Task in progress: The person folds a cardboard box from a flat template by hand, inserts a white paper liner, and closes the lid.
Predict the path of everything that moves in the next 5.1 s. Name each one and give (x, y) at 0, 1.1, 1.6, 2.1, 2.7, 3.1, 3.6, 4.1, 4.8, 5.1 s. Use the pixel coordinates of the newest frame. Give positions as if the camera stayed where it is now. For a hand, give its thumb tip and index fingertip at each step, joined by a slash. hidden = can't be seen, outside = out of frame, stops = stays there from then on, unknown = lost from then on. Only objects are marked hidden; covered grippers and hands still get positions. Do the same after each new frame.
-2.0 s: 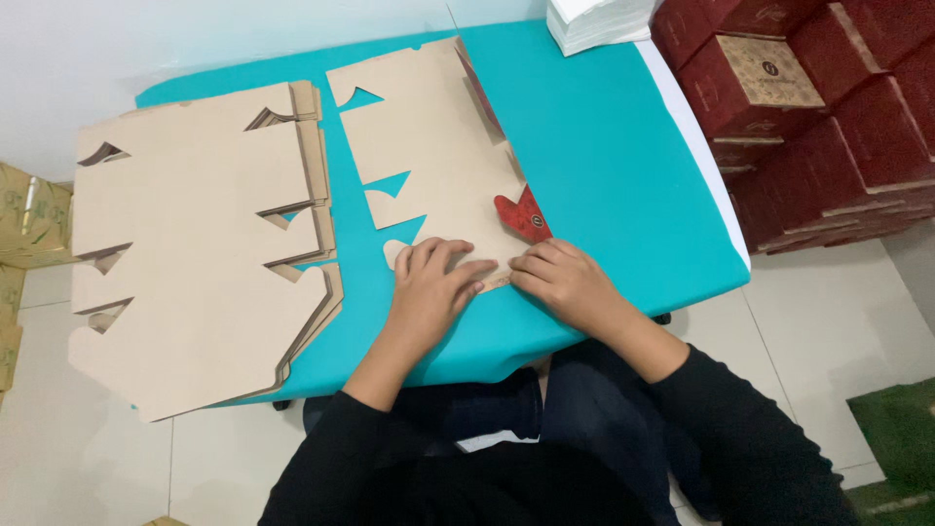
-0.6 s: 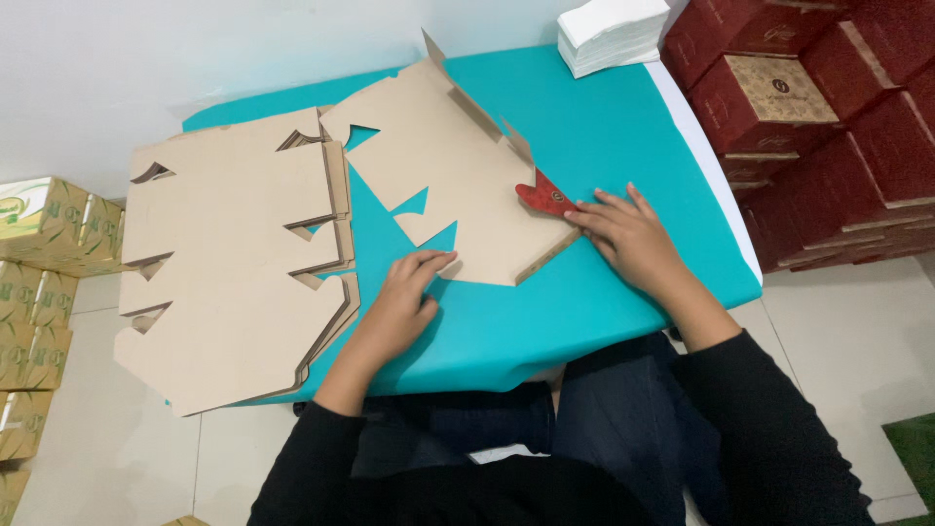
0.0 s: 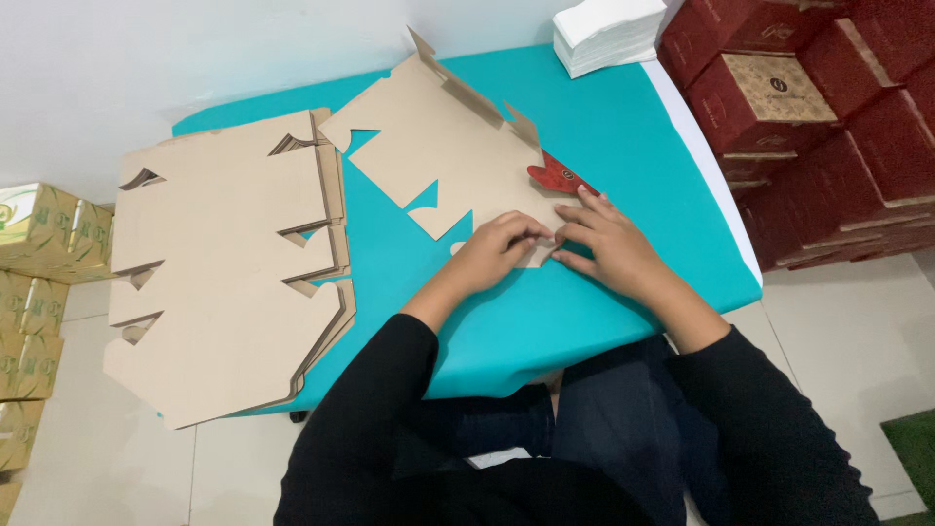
red and brown cardboard box template: (446, 158) (465, 209) (467, 209) (462, 209) (462, 209) (463, 206) (461, 203) (465, 200) (459, 198) (457, 193)
left hand: (533, 241)/(547, 234) (536, 252)/(515, 235) (560, 230)/(548, 219) (557, 216)/(554, 210) (564, 252)/(558, 220) (528, 291)/(513, 224) (512, 264)/(518, 239) (527, 280)/(519, 237) (518, 239)/(509, 211) (503, 222)/(488, 175)
right hand: (553, 259)/(556, 241) (601, 252)/(605, 211) (611, 212)/(608, 209) (598, 202)/(599, 200) (611, 227)/(596, 210) (598, 239)/(596, 215) (574, 233)/(566, 212) (584, 230)/(572, 213) (541, 223)/(546, 220) (534, 217)/(545, 215)

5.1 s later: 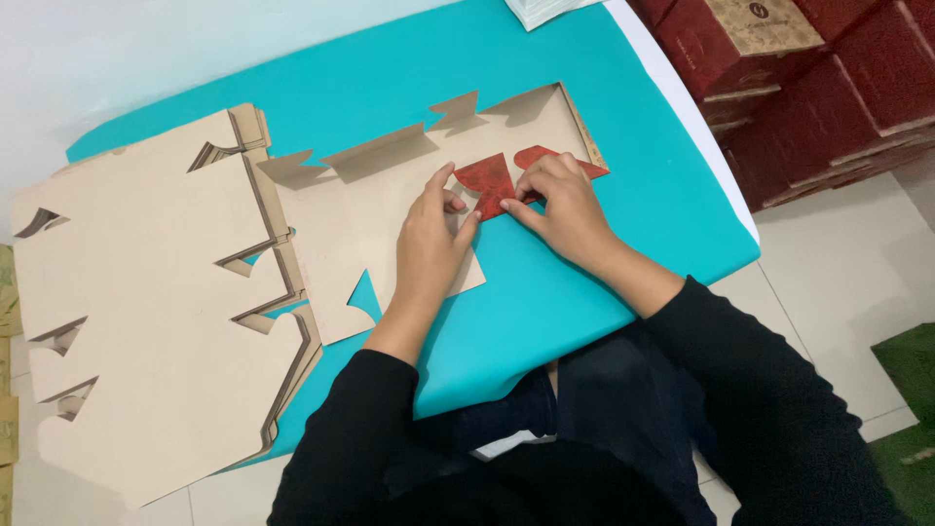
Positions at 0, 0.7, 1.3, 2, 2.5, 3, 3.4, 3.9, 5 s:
left hand: (474, 216)/(448, 166) (486, 243)/(483, 220) (491, 248)/(484, 219) (469, 295)/(456, 232) (386, 244)/(395, 198) (374, 307)/(366, 242) (376, 298)/(369, 244) (375, 253)/(334, 218) (384, 256)/(370, 230)
right hand: (507, 203)/(520, 199) (516, 212)/(510, 205) (519, 220)/(515, 211) (509, 227)/(506, 208) (479, 244)/(478, 225) (492, 241)/(474, 238) (476, 246)/(462, 229) (447, 218)/(465, 212) (458, 242)/(450, 233)

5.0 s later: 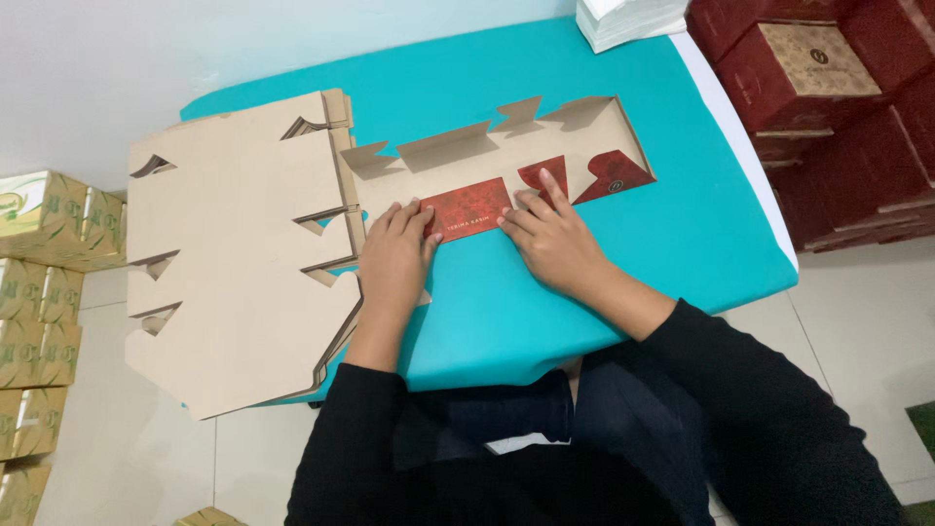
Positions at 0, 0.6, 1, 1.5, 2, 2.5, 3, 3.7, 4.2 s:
red and brown cardboard box template: (494, 169) (516, 166) (524, 162) (525, 161) (521, 161) (518, 165) (516, 165) (515, 164) (500, 160)
left hand: (438, 235)/(429, 211) (442, 247)/(424, 200) (431, 301)/(385, 238) (390, 293)/(408, 252) (406, 247)/(396, 242) (404, 240)/(379, 218) (406, 245)/(390, 233) (410, 232)/(369, 198) (460, 197)/(453, 185)
right hand: (512, 228)/(505, 220) (503, 230)/(493, 216) (503, 229)/(493, 217) (503, 228)/(492, 215) (502, 229)/(492, 216) (456, 259)/(434, 245) (461, 257)/(450, 248) (577, 171)/(593, 154) (565, 180)/(569, 173)

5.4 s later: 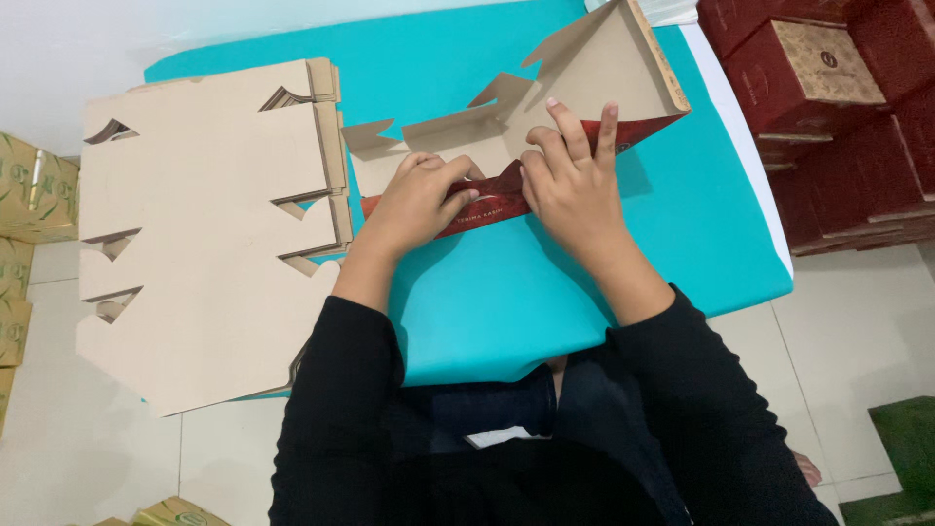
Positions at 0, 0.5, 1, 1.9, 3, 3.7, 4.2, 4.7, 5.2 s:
red and brown cardboard box template: (511, 139) (499, 135) (490, 127) (477, 122) (471, 127) (470, 126) (481, 129) (474, 131) (472, 129)
left hand: (473, 194)/(475, 183) (474, 180)/(481, 182) (472, 172)/(470, 171) (472, 171)/(469, 171) (452, 175)/(442, 177) (457, 171)/(456, 169) (464, 173)/(460, 175) (471, 176)/(471, 174) (472, 180)/(462, 151)
right hand: (531, 152)/(533, 167) (502, 154)/(515, 170) (499, 159)/(501, 159) (482, 168)/(481, 170) (500, 142)/(484, 143) (500, 140)/(497, 152) (504, 144)/(500, 156) (502, 150)/(505, 158) (497, 150)/(495, 155)

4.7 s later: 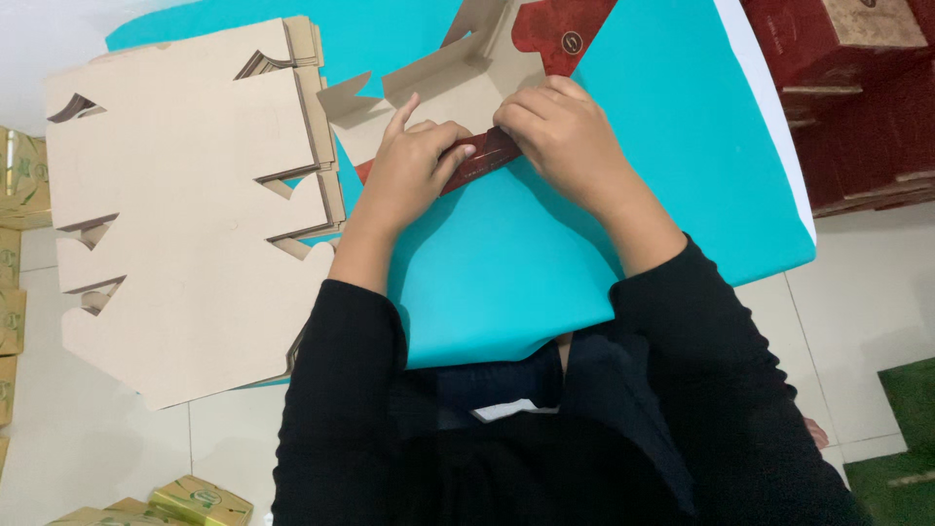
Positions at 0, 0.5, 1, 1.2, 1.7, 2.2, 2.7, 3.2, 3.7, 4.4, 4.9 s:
red and brown cardboard box template: (470, 96) (468, 94) (473, 101) (469, 95) (471, 96) (470, 95) (481, 91) (473, 91) (476, 93) (487, 84) (487, 73)
left hand: (469, 147)/(468, 145) (470, 152)/(458, 119) (404, 199)/(391, 193) (425, 173)/(416, 175) (424, 160)/(419, 162) (451, 154)/(446, 160) (478, 149)/(470, 132) (478, 151)/(466, 133) (402, 117)/(394, 88) (440, 139)/(454, 110) (442, 141)/(459, 93)
right hand: (502, 117)/(506, 126) (496, 117)/(495, 123) (508, 105)/(501, 121) (513, 95)/(507, 124) (502, 104)/(508, 129) (518, 112)/(501, 124) (513, 116)/(499, 126) (490, 124)/(490, 133) (516, 128)/(504, 135) (476, 166)/(483, 119) (522, 144)/(504, 136)

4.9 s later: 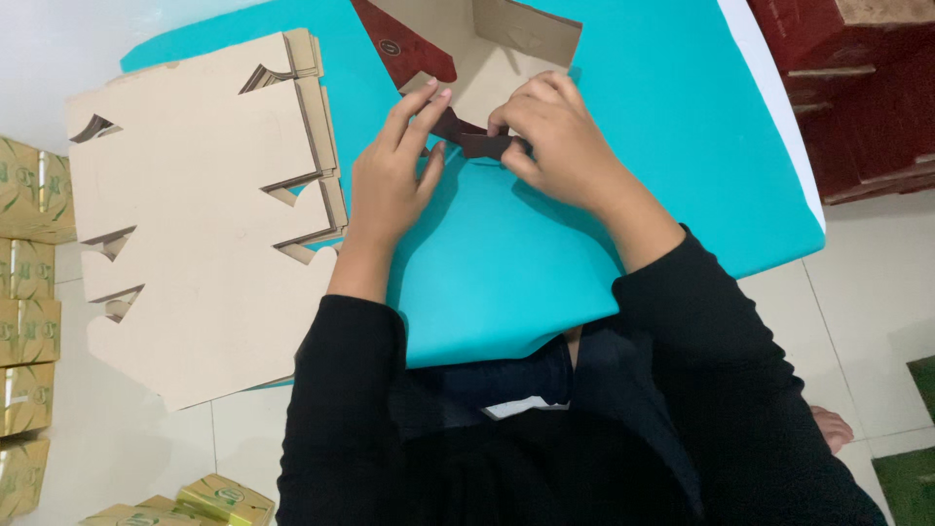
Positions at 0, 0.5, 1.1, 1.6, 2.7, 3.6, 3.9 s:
left hand: (435, 142)/(447, 94) (444, 134)/(416, 136) (459, 128)/(442, 118) (460, 130)/(462, 119) (468, 132)/(461, 121) (465, 125)/(465, 112) (463, 122)/(465, 115)
right hand: (514, 142)/(495, 134) (497, 144)/(517, 132) (513, 120)/(538, 119) (514, 113)/(540, 113) (519, 114)/(514, 108) (526, 114)/(502, 97) (527, 116)/(504, 107)

